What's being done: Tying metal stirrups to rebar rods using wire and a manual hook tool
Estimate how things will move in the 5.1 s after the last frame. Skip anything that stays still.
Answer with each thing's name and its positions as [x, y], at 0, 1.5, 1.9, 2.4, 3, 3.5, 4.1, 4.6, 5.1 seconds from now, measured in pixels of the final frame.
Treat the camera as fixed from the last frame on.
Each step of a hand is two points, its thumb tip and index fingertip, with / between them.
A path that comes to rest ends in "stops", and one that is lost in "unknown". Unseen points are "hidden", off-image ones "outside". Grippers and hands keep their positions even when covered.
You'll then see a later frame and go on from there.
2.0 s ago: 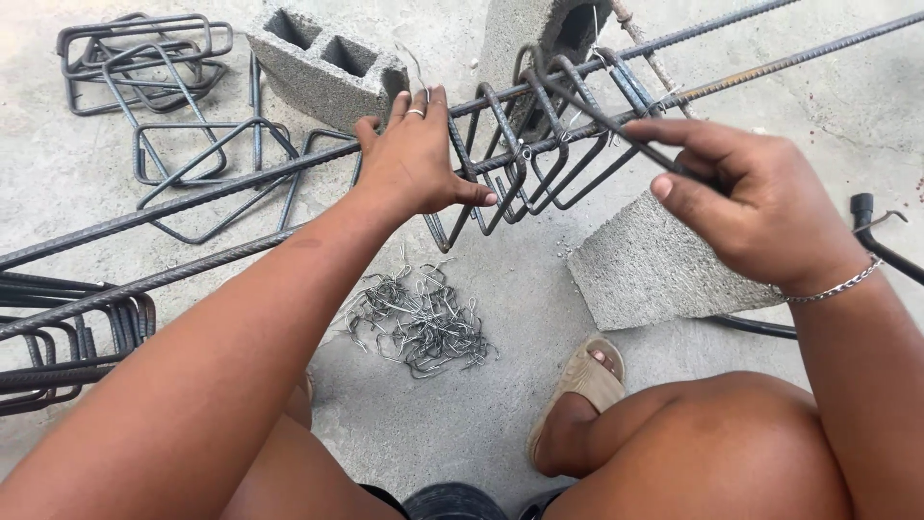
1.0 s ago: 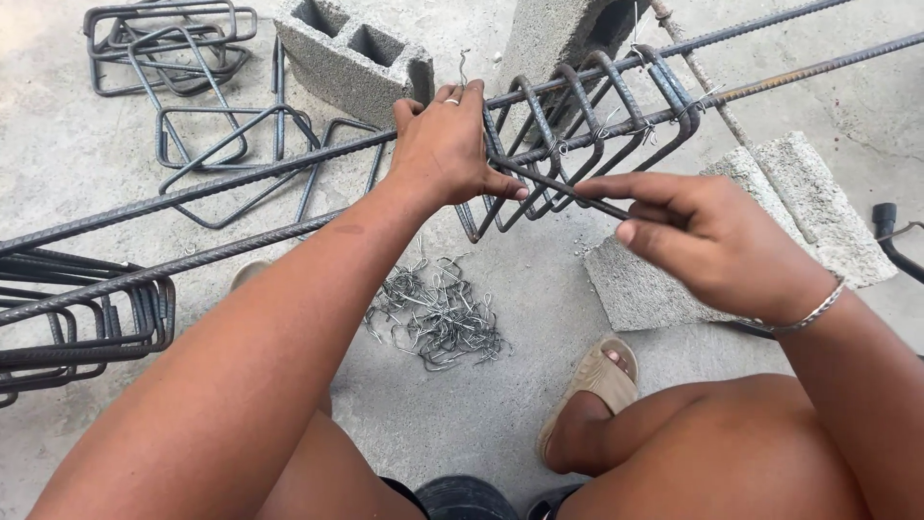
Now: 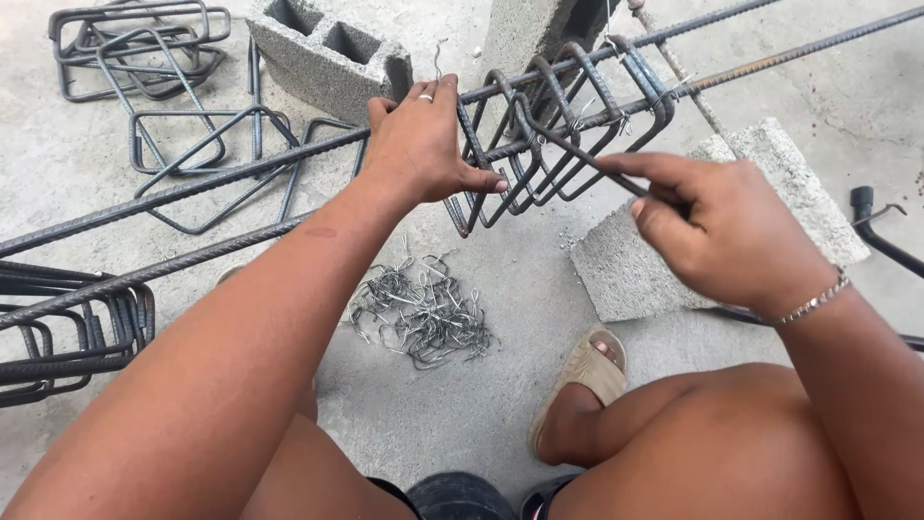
metal hook tool: [595, 163] [658, 106] [609, 150] [626, 139] [633, 139] [647, 135] [636, 153] [639, 148] [630, 181]
short piece of tie wire: [437, 62] [435, 60] [441, 60] [436, 136] [430, 234] [451, 238] [450, 198] [466, 193] [474, 185]
left hand: [509, 192]/[446, 84] [505, 193]/[443, 81] [506, 193]/[444, 93] [434, 80]/[440, 96] [390, 233]/[418, 239] [421, 261]/[439, 268] [431, 221]/[448, 227] [449, 212]/[470, 215] [468, 204]/[472, 224]
right hand: [646, 215]/[601, 177] [705, 172]/[674, 116] [657, 211]/[621, 157] [664, 201]/[638, 148] [679, 194]/[651, 146] [697, 177]/[659, 135] [700, 167]/[650, 144] [706, 159]/[655, 140] [686, 208]/[628, 176]

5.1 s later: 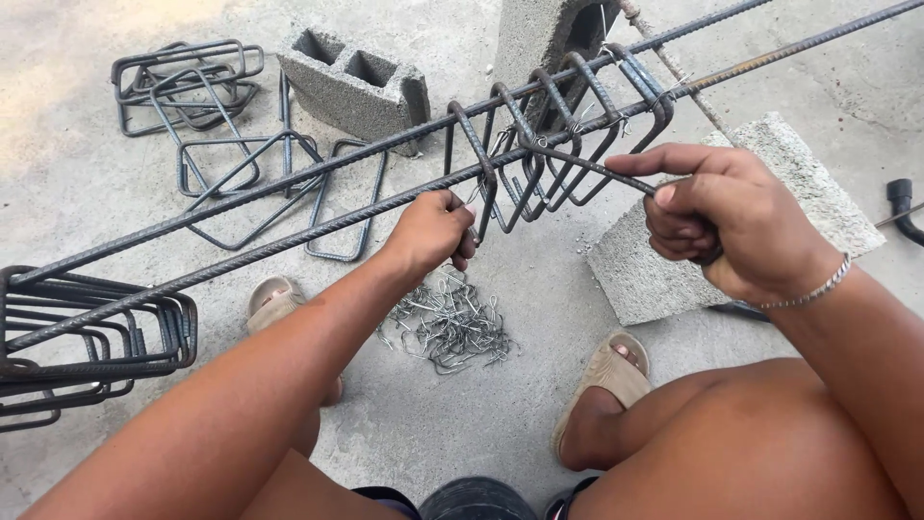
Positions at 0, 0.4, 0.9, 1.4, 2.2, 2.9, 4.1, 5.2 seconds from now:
metal hook tool: [614, 175] [562, 240] [569, 235] [552, 242] [511, 266] [507, 265] [520, 267] [533, 264]
short piece of tie wire: [475, 191] [493, 168] [493, 170] [492, 169] [491, 169] [486, 164] [497, 169] [489, 170]
rectangular steel stirrup: [471, 168] [471, 168] [471, 168] [471, 168] [485, 178] [468, 182] [473, 197] [481, 189]
left hand: [470, 209]/[475, 228] [459, 212]/[470, 241] [460, 220]/[453, 215] [488, 164]/[478, 178] [489, 139]/[491, 138] [504, 116]/[490, 124] [473, 183]/[489, 158] [455, 187]/[497, 174]
right hand: [668, 196]/[612, 170] [587, 307]/[559, 249] [607, 291]/[564, 241] [585, 325]/[556, 261] [523, 373]/[552, 373] [549, 361]/[564, 365] [555, 367]/[570, 373] [559, 379]/[597, 365]

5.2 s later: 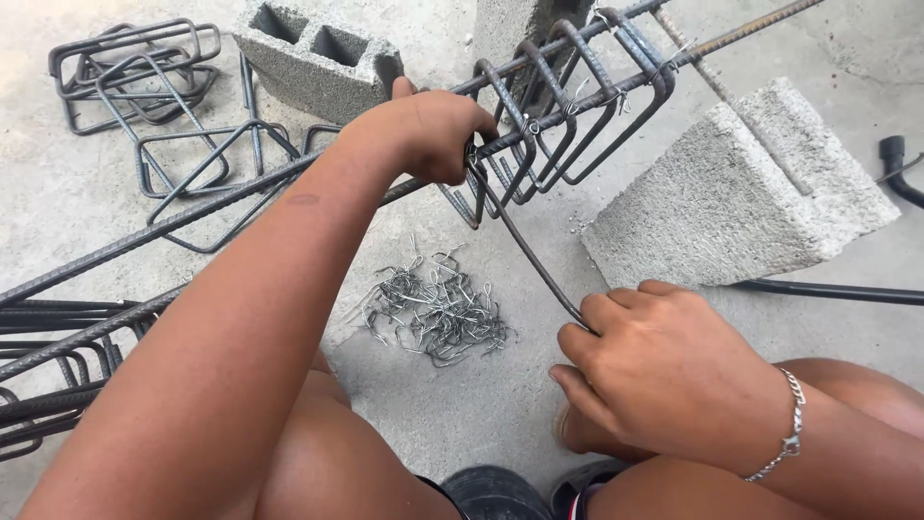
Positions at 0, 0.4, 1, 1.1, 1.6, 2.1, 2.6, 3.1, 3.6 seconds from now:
metal hook tool: [527, 253] [525, 267] [514, 275] [513, 275] [512, 271] [569, 255] [595, 157] [592, 157] [612, 147]
rectangular steel stirrup: [466, 173] [452, 176] [454, 164] [453, 163] [454, 167] [448, 169] [457, 162] [458, 156] [449, 170]
left hand: [439, 172]/[483, 155] [472, 124]/[477, 147] [479, 108]/[486, 119] [471, 106]/[483, 116] [480, 89]/[492, 110] [423, 128]/[455, 96] [499, 178]/[418, 76] [497, 183]/[432, 70] [472, 178]/[469, 115]
right hand: [561, 373]/[599, 356] [557, 386]/[592, 368] [540, 397]/[572, 383] [539, 393]/[569, 382] [540, 393]/[570, 387] [575, 341]/[596, 354] [625, 263]/[642, 278] [629, 262]/[642, 273] [653, 248]/[658, 253]

